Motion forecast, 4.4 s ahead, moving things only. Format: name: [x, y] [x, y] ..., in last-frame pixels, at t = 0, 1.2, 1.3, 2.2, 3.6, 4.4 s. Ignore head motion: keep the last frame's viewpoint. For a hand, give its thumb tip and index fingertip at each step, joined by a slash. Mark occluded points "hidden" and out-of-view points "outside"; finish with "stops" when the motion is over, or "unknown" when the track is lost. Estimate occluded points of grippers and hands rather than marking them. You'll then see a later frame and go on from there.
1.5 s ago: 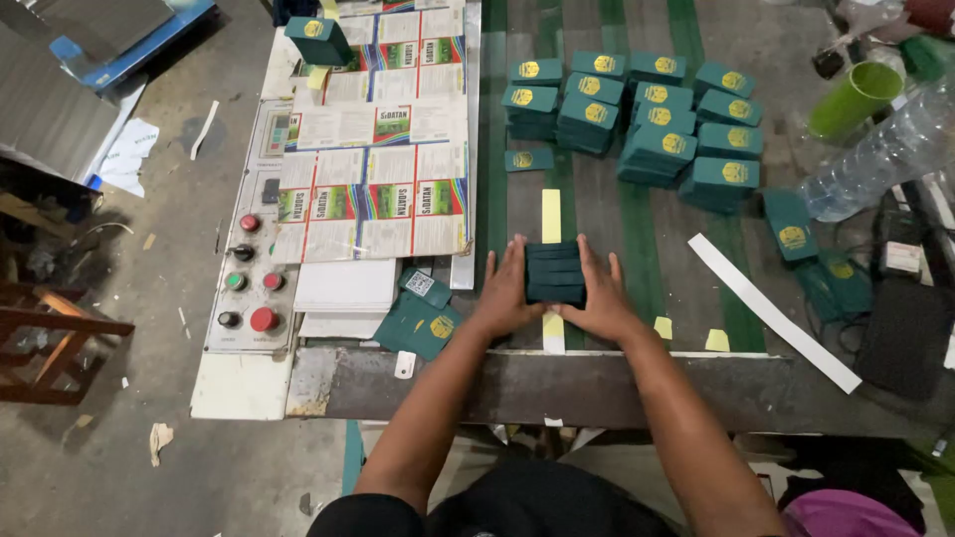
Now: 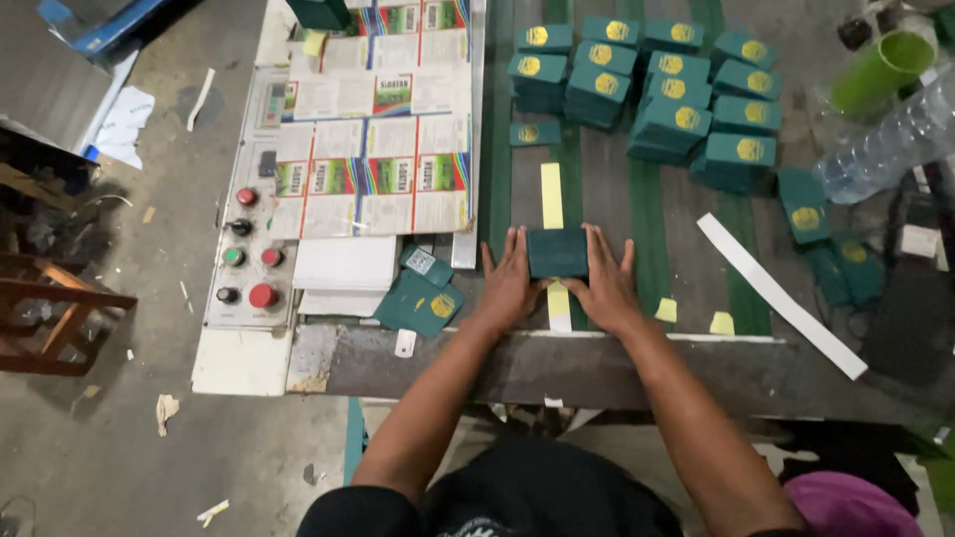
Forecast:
stack of green cards: [557, 254] [564, 244] [562, 244] [560, 247] [556, 235] [558, 234]
single green card with yellow logo: [534, 133] [534, 133] [534, 133] [534, 133] [521, 118] [558, 196]
left hand: [549, 281]/[519, 231] [553, 250]/[534, 259] [554, 249]/[535, 259] [554, 256]/[525, 271] [540, 257]/[547, 235] [541, 253]/[533, 217]
right hand: [563, 280]/[588, 225] [575, 240]/[581, 250] [574, 237]/[579, 250] [570, 245]/[582, 257] [536, 133]/[534, 116] [575, 191]/[571, 186]

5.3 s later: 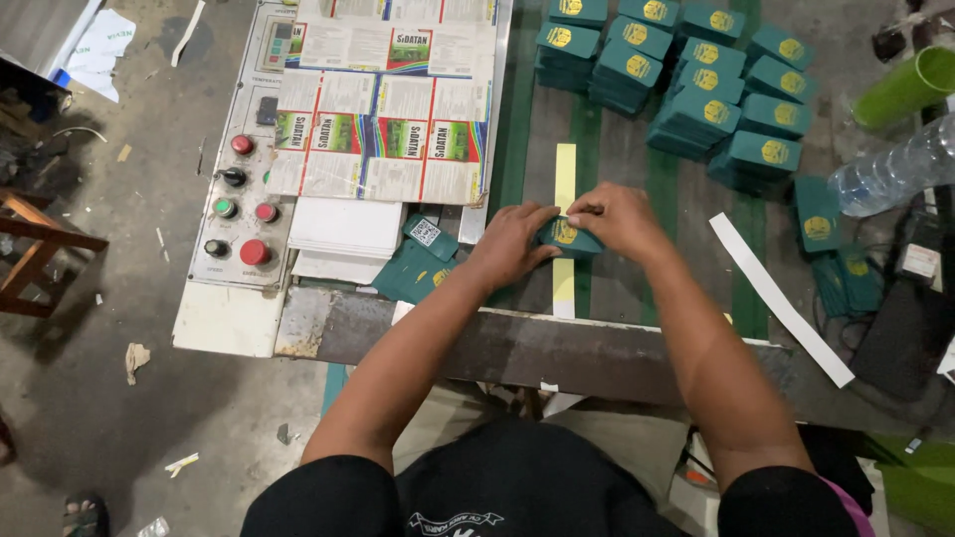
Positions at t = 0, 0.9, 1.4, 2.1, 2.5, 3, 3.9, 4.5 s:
left hand: [557, 254]/[557, 208] [555, 254]/[554, 212] [563, 271]/[529, 254] [543, 263]/[549, 197] [543, 256]/[548, 210] [544, 256]/[540, 207] [545, 255]/[543, 218] [556, 246]/[557, 234]
right hand: [571, 222]/[573, 211] [591, 259]/[578, 217] [581, 268]/[607, 233] [588, 270]/[588, 205] [591, 261]/[590, 211] [588, 262]/[587, 207] [589, 257]/[587, 213] [588, 257]/[588, 216]

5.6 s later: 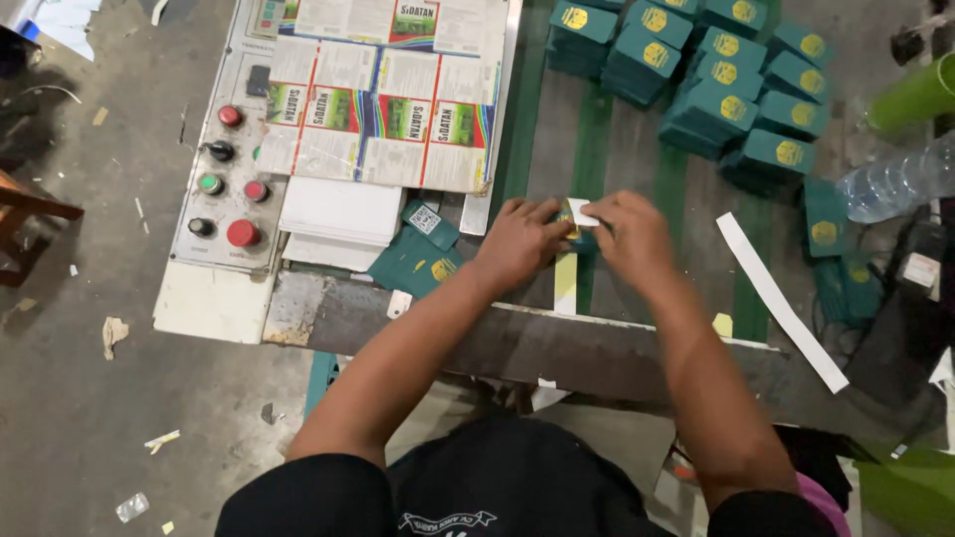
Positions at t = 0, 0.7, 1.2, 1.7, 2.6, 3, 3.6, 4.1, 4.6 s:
yellow and white paper band: [579, 215] [577, 241] [580, 242] [576, 246] [578, 233] [574, 250] [578, 248] [579, 245] [582, 233]
right hand: [595, 229]/[584, 211] [589, 264]/[579, 253] [589, 268]/[579, 256] [594, 250]/[589, 239] [575, 259]/[587, 247] [591, 331]/[566, 315] [595, 331]/[573, 313] [583, 282]/[585, 275] [582, 249]/[589, 235]

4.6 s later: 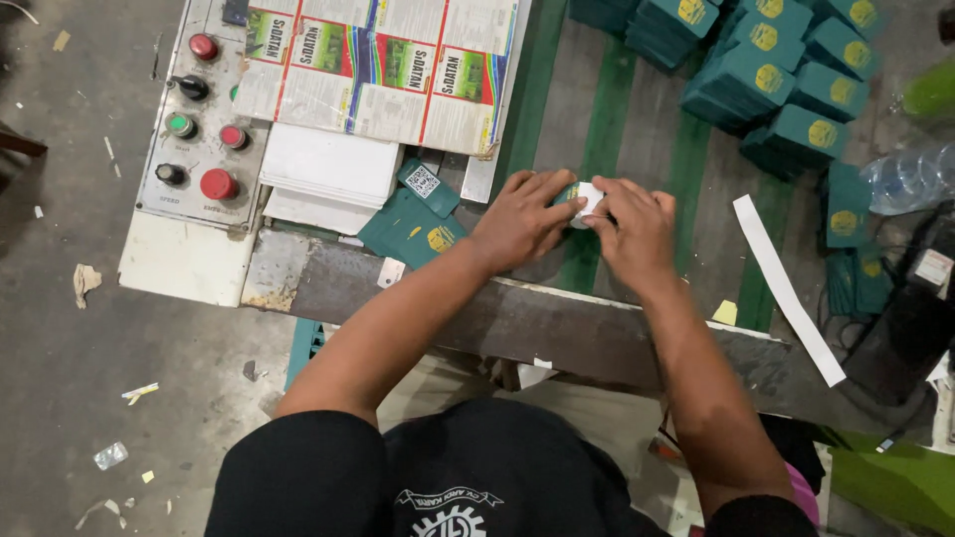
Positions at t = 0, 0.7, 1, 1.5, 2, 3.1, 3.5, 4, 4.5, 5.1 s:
stack of green cards: [586, 203] [589, 198] [585, 201] [576, 204] [574, 230] [586, 231] [596, 198] [604, 214] [604, 234] [608, 233]
yellow and white paper band: [588, 200] [586, 196] [587, 202] [576, 204] [575, 228] [583, 229] [591, 203] [609, 217] [604, 234] [596, 225]
left hand: [560, 229]/[584, 199] [559, 225]/[566, 177] [568, 228]/[568, 180] [573, 196]/[560, 177] [559, 257]/[572, 193] [565, 262]/[574, 204] [590, 233]/[584, 197] [546, 243]/[521, 207] [544, 267]/[522, 230] [532, 285]/[519, 252]
right hand: [587, 217]/[596, 202] [584, 200]/[599, 153] [584, 181]/[597, 158] [590, 187]/[586, 177] [576, 264]/[580, 190] [584, 262]/[596, 195] [615, 221]/[641, 185] [589, 225]/[626, 174] [587, 262]/[625, 192] [592, 244]/[632, 189]

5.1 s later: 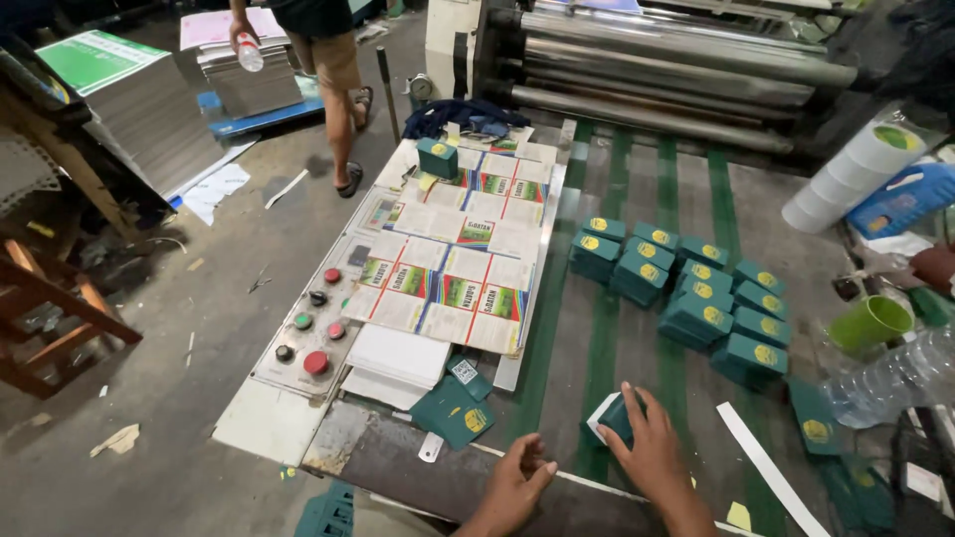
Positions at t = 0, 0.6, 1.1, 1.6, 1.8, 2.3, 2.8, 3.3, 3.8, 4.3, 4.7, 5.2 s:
stack of green cards: [613, 419] [607, 421] [615, 423] [614, 409] [613, 408] [609, 412] [599, 426] [598, 407] [592, 402] [552, 279] [508, 216] [506, 201]
yellow and white paper band: [603, 412] [597, 415] [597, 416] [618, 418] [617, 413] [611, 414] [607, 434] [601, 407] [593, 402] [551, 281] [505, 213] [503, 198]
left hand: [552, 468]/[539, 438] [554, 472]/[539, 442] [554, 468]/[540, 437] [555, 474]/[542, 440] [553, 477]/[540, 443] [549, 475]/[537, 442] [602, 441]/[565, 385] [534, 459]/[496, 404] [476, 428]/[452, 388] [431, 469]/[413, 446] [432, 485]/[440, 486] [422, 227]/[397, 222]
right hand: [602, 429]/[627, 383] [598, 432]/[620, 387] [594, 441]/[655, 386] [603, 435]/[640, 390] [605, 432]/[635, 385] [604, 445]/[637, 400] [613, 456]/[614, 413] [594, 435]/[624, 387] [590, 431]/[620, 383] [578, 282]/[568, 288] [520, 205]/[518, 221] [511, 206]/[538, 193]

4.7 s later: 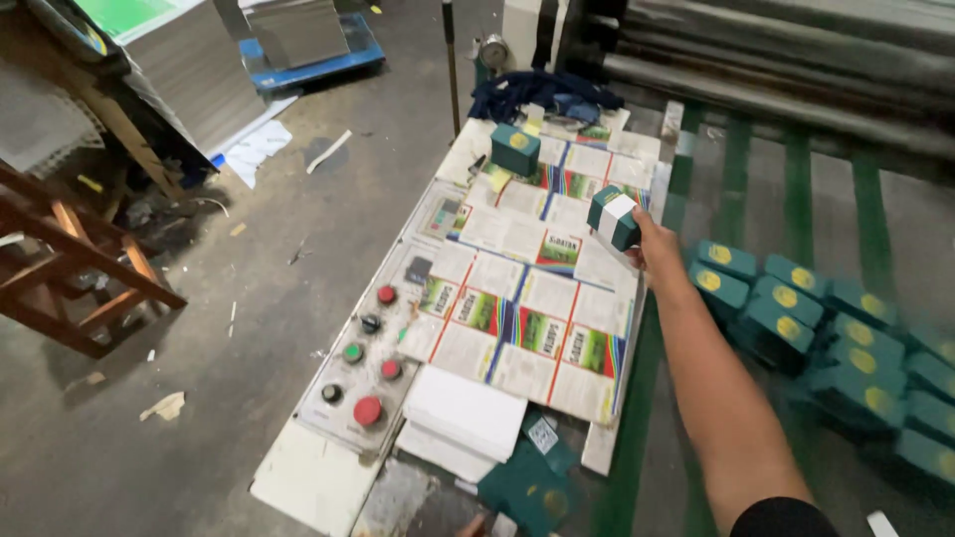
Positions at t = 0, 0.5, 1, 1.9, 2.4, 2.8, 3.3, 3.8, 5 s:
stack of green cards: [515, 149] [515, 149] [515, 149] [501, 204] [488, 281] [484, 295] [488, 292] stops
yellow paper strip: [498, 179] [498, 179] [503, 170] [489, 242] [481, 322] [479, 333] [480, 330] [476, 335] [478, 343]
left hand: [479, 502]/[487, 501] [516, 226]/[484, 213] [493, 178]/[478, 175] [484, 258]/[469, 249] [481, 341]/[466, 328] [462, 345]/[409, 330] [482, 266]/[468, 279] [483, 276]/[464, 284] [471, 309]/[484, 282]
right hand: [639, 209]/[628, 226] [628, 211]/[666, 199] [637, 216]/[672, 203] [640, 214]/[676, 200] [499, 260]/[509, 262] [484, 292]/[503, 292] [483, 287]/[500, 287] [484, 288]/[501, 284] [493, 324]/[496, 281]

